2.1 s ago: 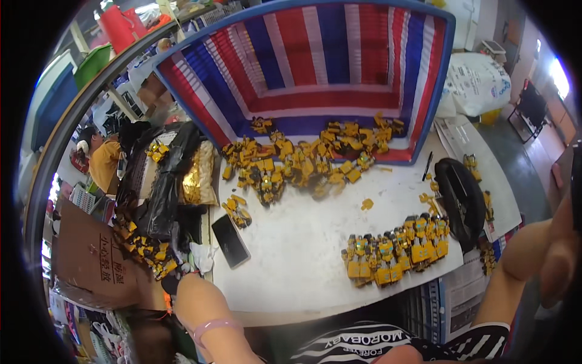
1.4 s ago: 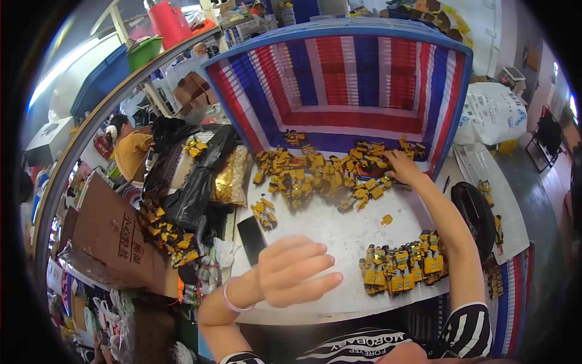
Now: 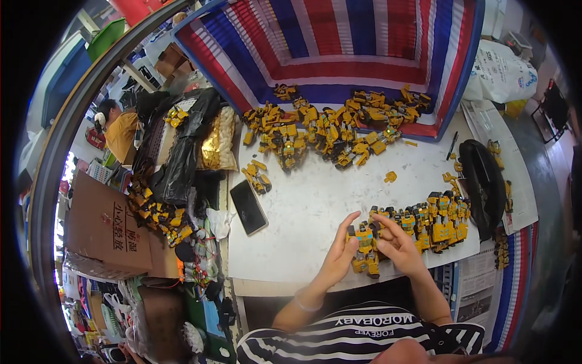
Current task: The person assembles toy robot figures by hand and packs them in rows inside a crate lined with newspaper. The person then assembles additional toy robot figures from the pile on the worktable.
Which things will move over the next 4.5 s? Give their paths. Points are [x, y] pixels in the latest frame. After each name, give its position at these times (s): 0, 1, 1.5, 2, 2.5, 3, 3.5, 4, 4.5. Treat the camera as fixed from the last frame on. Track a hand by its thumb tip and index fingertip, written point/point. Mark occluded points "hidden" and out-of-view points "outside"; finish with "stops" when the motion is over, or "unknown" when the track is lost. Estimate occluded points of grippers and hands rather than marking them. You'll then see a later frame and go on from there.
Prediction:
yellow toy robot figure: [366, 248] [354, 248] [370, 246] [370, 245] [380, 237] [373, 239] [332, 246] [343, 250] [345, 247]
left hand: [358, 237]/[355, 214] [349, 236]/[361, 219] [360, 247]/[354, 215] [357, 252]/[355, 221] [363, 244]/[359, 223] [363, 247]/[353, 218] [308, 222]/[331, 217] [319, 225]/[341, 219] [321, 226]/[332, 222]
right hand: [378, 244]/[375, 216] [372, 252]/[379, 226] [381, 246]/[384, 222] [380, 245]/[382, 224] [393, 234]/[394, 216] [385, 243]/[387, 226] [418, 143]/[414, 136] [413, 141]/[411, 135] [414, 153]/[413, 147]

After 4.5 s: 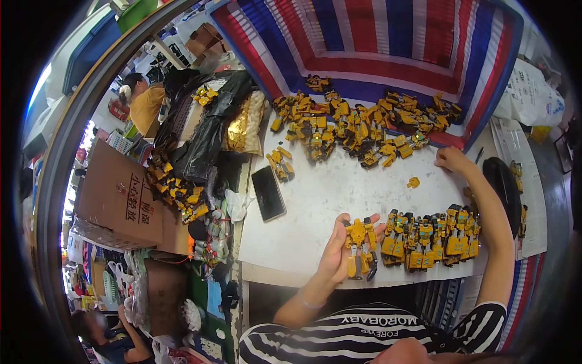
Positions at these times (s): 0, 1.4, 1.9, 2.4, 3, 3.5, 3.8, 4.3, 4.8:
yellow toy robot figure: [360, 247] [364, 286] [381, 300] [379, 310] [377, 314] stops
left hand: [340, 222]/[352, 220] [348, 260]/[361, 267] [371, 288]/[379, 286] [372, 304]/[378, 297] [373, 307]/[377, 303] [375, 316]/[382, 310] [377, 309]/[381, 304] stops
right hand: [440, 163]/[439, 157] [387, 305]/[390, 298] [382, 304]/[378, 303] [381, 309]/[377, 311] [379, 313]/[377, 316] stops

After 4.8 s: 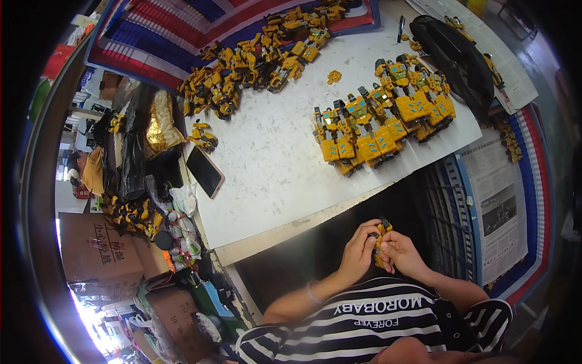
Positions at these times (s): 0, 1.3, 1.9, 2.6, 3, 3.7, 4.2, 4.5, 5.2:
yellow toy robot figure: [381, 242] [377, 242] [379, 243] [386, 239] [380, 241] [380, 229] [378, 225] [392, 221] [395, 215]
left hand: [374, 235]/[376, 231] [368, 236]/[372, 228] [372, 234]/[375, 222] [378, 240]/[379, 228] [375, 253]/[373, 243] [370, 236]/[367, 228] [372, 235]/[365, 228] [379, 231]/[372, 224] [385, 225]/[378, 218]
right hand: [381, 243]/[380, 247] [378, 241]/[378, 245] [382, 235]/[380, 239] [389, 237]/[388, 243] [385, 249]/[385, 245] [390, 242]/[390, 239] [389, 233]/[390, 228] [389, 240]/[390, 236] [414, 202]/[415, 200]

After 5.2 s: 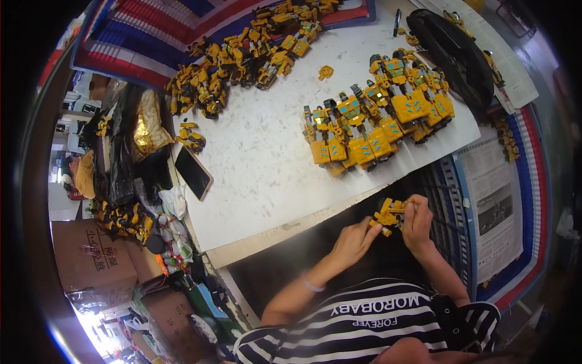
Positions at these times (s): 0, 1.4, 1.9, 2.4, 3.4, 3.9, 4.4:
yellow toy robot figure: [389, 216] [381, 219] [384, 222] [384, 234] [385, 241] stops
left hand: [378, 226]/[371, 218] [373, 224]/[373, 234] [380, 238]/[379, 237] [383, 254]/[378, 248] [375, 263]/[378, 258] [372, 263]/[375, 259] [373, 264]/[371, 261]
right hand: [408, 203]/[409, 200] [383, 238]/[380, 244] [404, 235]/[398, 233] [395, 248]/[393, 259] [392, 264]/[394, 273] [393, 267]/[394, 268] [387, 262]/[392, 273]

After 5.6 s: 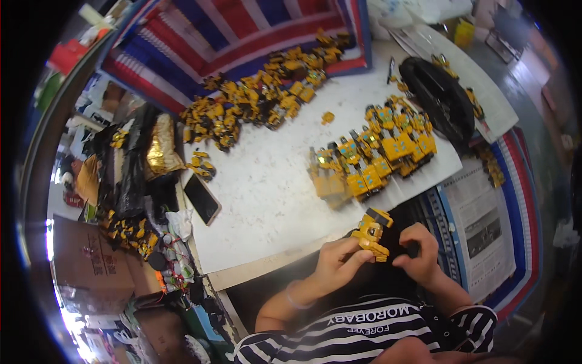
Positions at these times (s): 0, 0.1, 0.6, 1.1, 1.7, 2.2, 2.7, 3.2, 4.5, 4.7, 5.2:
yellow toy robot figure: [372, 235] [365, 229] [332, 203] [341, 224] [337, 231] [356, 219] [360, 203] [351, 201] [316, 196] [321, 197] [326, 204]
left hand: [371, 252]/[370, 248] [366, 243]/[367, 241] [313, 208]/[292, 190] [341, 223]/[348, 210] [335, 226]/[345, 216] [361, 219]/[347, 207] [372, 235]/[356, 207] [366, 225]/[352, 199] [339, 206]/[323, 183] [341, 209]/[327, 188] [346, 215]/[337, 194]
right hand: [386, 265]/[402, 238] [375, 269]/[397, 240] [352, 200]/[348, 171] [369, 221]/[354, 201] [355, 229]/[349, 206] [367, 211]/[367, 188] [371, 203]/[374, 169] [361, 205]/[364, 167] [346, 223]/[358, 185] [343, 228]/[355, 185] [345, 232]/[355, 192]

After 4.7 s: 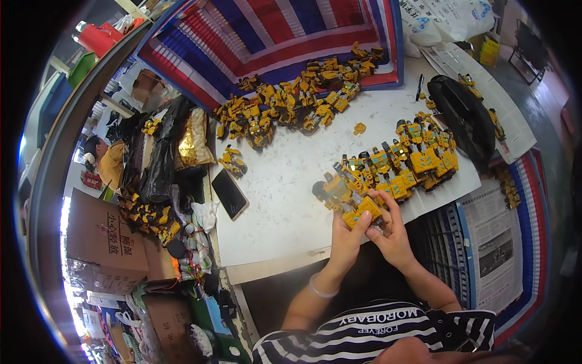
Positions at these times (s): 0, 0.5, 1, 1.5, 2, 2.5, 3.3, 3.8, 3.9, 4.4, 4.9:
yellow toy robot figure: [348, 200] [352, 207] [404, 221] [481, 172] [436, 147] [436, 143] [456, 158] [452, 155] [449, 152] [456, 154] [450, 157]
yellow toy robot figure: [420, 150] [420, 150] [420, 150] [420, 150] [420, 150] [407, 154] [403, 159] [405, 159] [403, 158] stops
left hand: [366, 213]/[354, 193] [370, 218]/[363, 199] [408, 243]/[404, 216] [364, 221]/[364, 206] [385, 193]/[386, 174] [406, 142]/[400, 122] [397, 146]/[389, 125] [396, 144]/[391, 124] stops
right hand: [365, 231]/[380, 191] [366, 235]/[380, 199] [410, 245]/[412, 220] [488, 189]/[480, 172] [432, 154]/[433, 134] [431, 151]/[430, 123] [450, 160]/[444, 148] [448, 150]/[441, 152] [447, 146]/[438, 147] [452, 151]/[444, 150] [446, 155]/[432, 155]

